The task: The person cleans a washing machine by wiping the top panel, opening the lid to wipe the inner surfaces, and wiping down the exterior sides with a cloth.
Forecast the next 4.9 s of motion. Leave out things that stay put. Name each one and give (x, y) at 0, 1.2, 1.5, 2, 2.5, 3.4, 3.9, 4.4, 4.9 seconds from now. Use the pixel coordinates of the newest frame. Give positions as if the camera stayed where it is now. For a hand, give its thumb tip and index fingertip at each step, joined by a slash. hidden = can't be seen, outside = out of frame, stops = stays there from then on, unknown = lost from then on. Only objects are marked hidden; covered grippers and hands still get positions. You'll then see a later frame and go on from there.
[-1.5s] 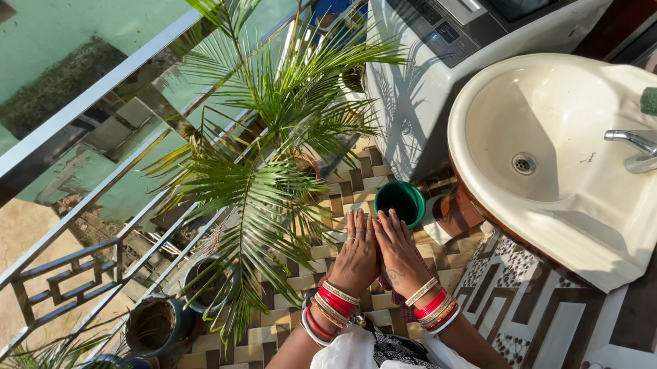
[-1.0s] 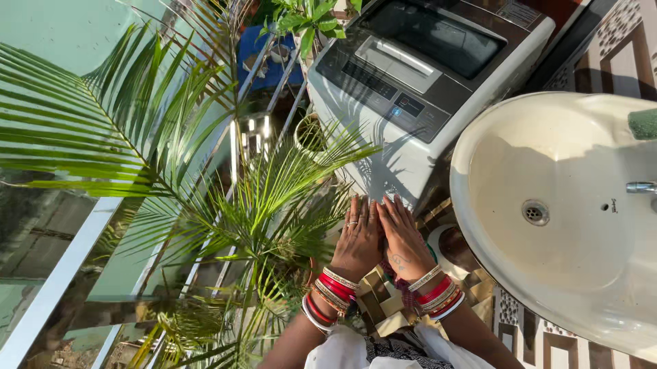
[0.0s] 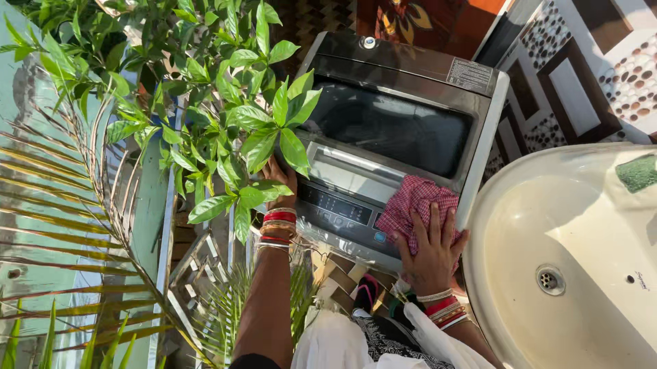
pink checkered cloth: (415, 211) (409, 229) (413, 221) (404, 235) (414, 203) (425, 174) (416, 128) (361, 91) (391, 54)
left hand: (291, 162)/(267, 148) (357, 231)/(363, 215) (359, 229)/(365, 213) (357, 240)/(363, 225) (366, 215)/(371, 197) (371, 202)/(377, 181) (339, 145)/(337, 125) (349, 115)/(344, 98) (374, 84)/(357, 60)
right hand: (396, 237)/(414, 213) (389, 258)/(403, 244) (394, 249)/(406, 234) (387, 260)/(396, 246) (397, 229)/(409, 215) (409, 196)/(423, 178) (403, 144)/(415, 134) (360, 113)/(355, 93) (375, 68)/(379, 48)

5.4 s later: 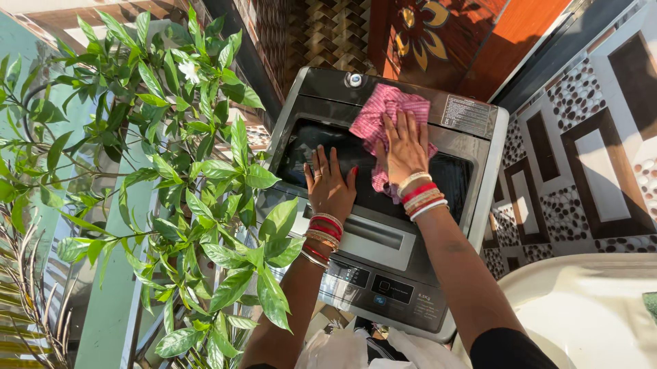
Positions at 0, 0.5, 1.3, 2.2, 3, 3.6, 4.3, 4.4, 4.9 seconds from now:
pink checkered cloth: (391, 127) (342, 105) (433, 115) (299, 147) (328, 192) (352, 215) (401, 276) (402, 259) (363, 177)
left hand: (352, 169)/(330, 149) (348, 164)/(324, 146) (345, 170)/(330, 149) (266, 180)/(259, 163) (268, 201)/(265, 185) (272, 211)/(270, 193) (314, 227)/(312, 208) (321, 233)/(320, 214) (332, 226)/(317, 200)
right hand: (378, 142)/(388, 114) (316, 116)/(326, 90) (416, 119)/(432, 101) (274, 172)/(270, 154) (304, 229)/(304, 213) (324, 246)/(316, 228) (364, 276)/(365, 251) (397, 247)/(401, 229) (344, 190)/(341, 165)

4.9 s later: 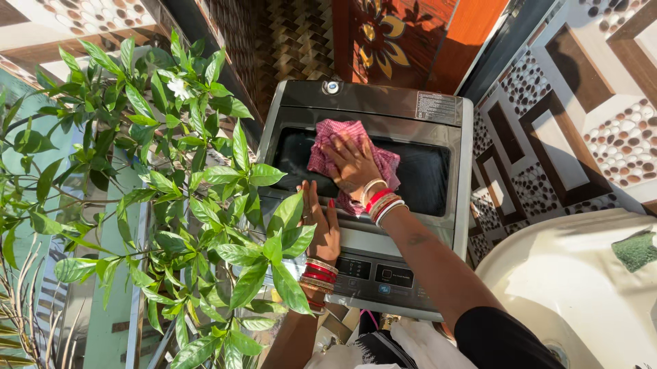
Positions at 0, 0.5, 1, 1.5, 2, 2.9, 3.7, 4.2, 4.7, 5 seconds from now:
pink checkered cloth: (349, 158) (439, 113) (434, 251) (440, 179) (392, 299) (436, 223) (402, 201) (391, 172) (373, 155) (409, 140)
grey top-load washing machine: (361, 197) (361, 197) (361, 197) (361, 197) (361, 197) (364, 163) (382, 146) (377, 117) (369, 100) (363, 84)
left hand: (329, 205)/(310, 183) (365, 198)/(359, 178) (360, 202)/(357, 186) (353, 224)/(358, 205) (336, 266)/(335, 241) (376, 212)/(365, 184) (354, 208)/(347, 184) (333, 178)/(328, 155) (321, 149)/(320, 128) (334, 138)/(332, 118)
right hand: (333, 173)/(327, 150) (432, 106)/(449, 93) (432, 244)/(462, 229) (428, 181)/(445, 157) (368, 315)/(385, 292) (416, 235)/(427, 212) (380, 214)/(393, 187) (373, 196)/(377, 171) (354, 175)/(357, 150) (390, 157)/(397, 136)

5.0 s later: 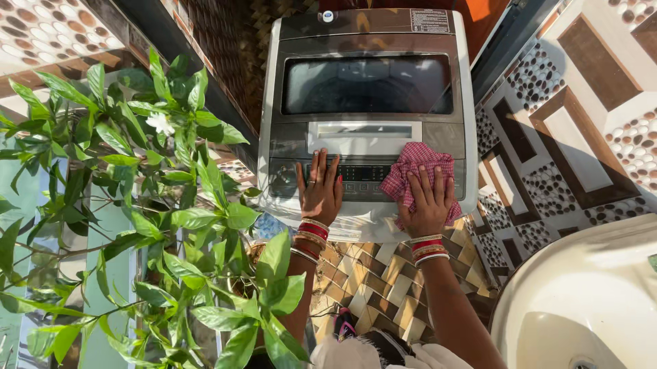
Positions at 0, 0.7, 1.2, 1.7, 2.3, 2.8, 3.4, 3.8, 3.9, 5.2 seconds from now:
pink checkered cloth: (421, 176) (440, 130) (440, 128) (409, 120) (425, 124) (321, 126) (396, 122) (392, 75) (394, 78) (406, 93)
grey top-load washing machine: (365, 119) (378, 81) (379, 85) stops
washing machine lid with dark window: (366, 90) (366, 90) (366, 90) (366, 90) (366, 90) (366, 90) (374, 80) (375, 64) (376, 67) (378, 76)
left hand: (336, 176)/(332, 154) (372, 151)/(367, 126) (379, 151)/(372, 127) (358, 139)/(349, 117) (346, 126)/(335, 108) (311, 130)/(291, 113) (346, 130)/(338, 109) (338, 99)/(325, 75) (339, 95)/(327, 70) (333, 103)/(335, 79)
right hand: (401, 196)/(407, 173) (428, 156)/(433, 136) (421, 143)/(433, 120) (388, 116)/(398, 97) (412, 130)/(419, 104) (305, 146)/(290, 118) (358, 101)/(376, 103) (356, 46)/(380, 55) (358, 47)/(382, 57) (368, 74)/(387, 67)

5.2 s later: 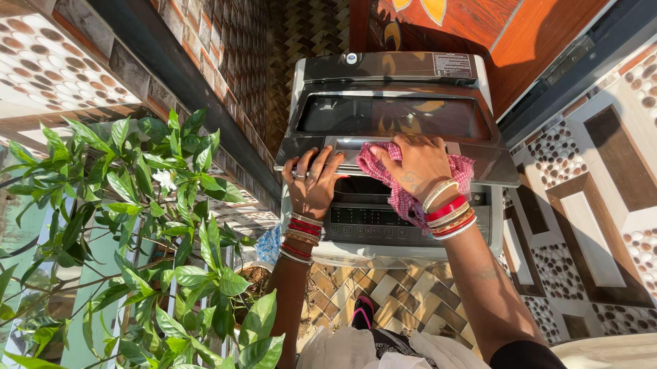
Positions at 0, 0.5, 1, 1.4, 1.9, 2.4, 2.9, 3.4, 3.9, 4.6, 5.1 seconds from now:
pink checkered cloth: (411, 176) (465, 71) (469, 17) outside outside (320, 5) (458, 15) (378, 53) (387, 50) (484, 56) (360, 43)
washing machine lid with dark window: (394, 123) (415, 73) (413, 39) (411, 41) (408, 26) (417, 24) (411, 16) (420, 16) (409, 9) (415, 17) (413, 10)
left hand: (338, 172)/(341, 153) (346, 78)/(324, 55) (300, 33)/(280, 2) (278, 18)/(274, 9) outside (278, 15)/(280, 2) (300, 10)/outside (302, 13)/outside (301, 7)/outside (316, 25)/(299, 5) (304, 22)/(300, 8)
right hand: (374, 155)/(394, 145) (442, 91)/(442, 48) (433, 25)/outside (361, 4)/outside (436, 0)/outside (314, 27)/outside (446, 42)/(448, 3) (361, 73)/(347, 44) (349, 44)/(377, 20) (459, 52)/(479, 29) (334, 52)/(350, 19)

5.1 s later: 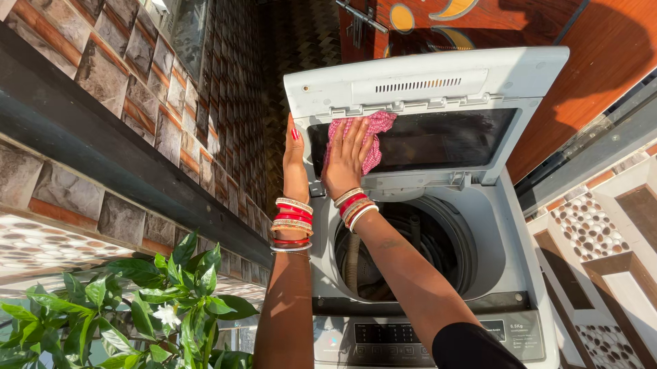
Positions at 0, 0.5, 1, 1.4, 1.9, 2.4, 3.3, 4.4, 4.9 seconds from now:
pink checkered cloth: (357, 139) (348, 166) (478, 152) (354, 176) (373, 190) (420, 192) (490, 256) (444, 194) (346, 201)
left hand: (296, 133)/(291, 114) (299, 134)/(290, 114) (305, 135)/(291, 116) (307, 144)/(294, 125) (305, 181)/(307, 169) (315, 180)/(312, 169) (363, 196)/(333, 178) (381, 250)/(375, 236) (349, 234)/(349, 219)
right hand: (331, 148)/(345, 118) (351, 195)/(330, 175) (460, 164)/(481, 137) (331, 196)/(350, 168) (379, 203)/(365, 183) (413, 203)/(412, 181) (475, 264)/(507, 242) (438, 210)/(453, 178) (356, 203)/(362, 189)

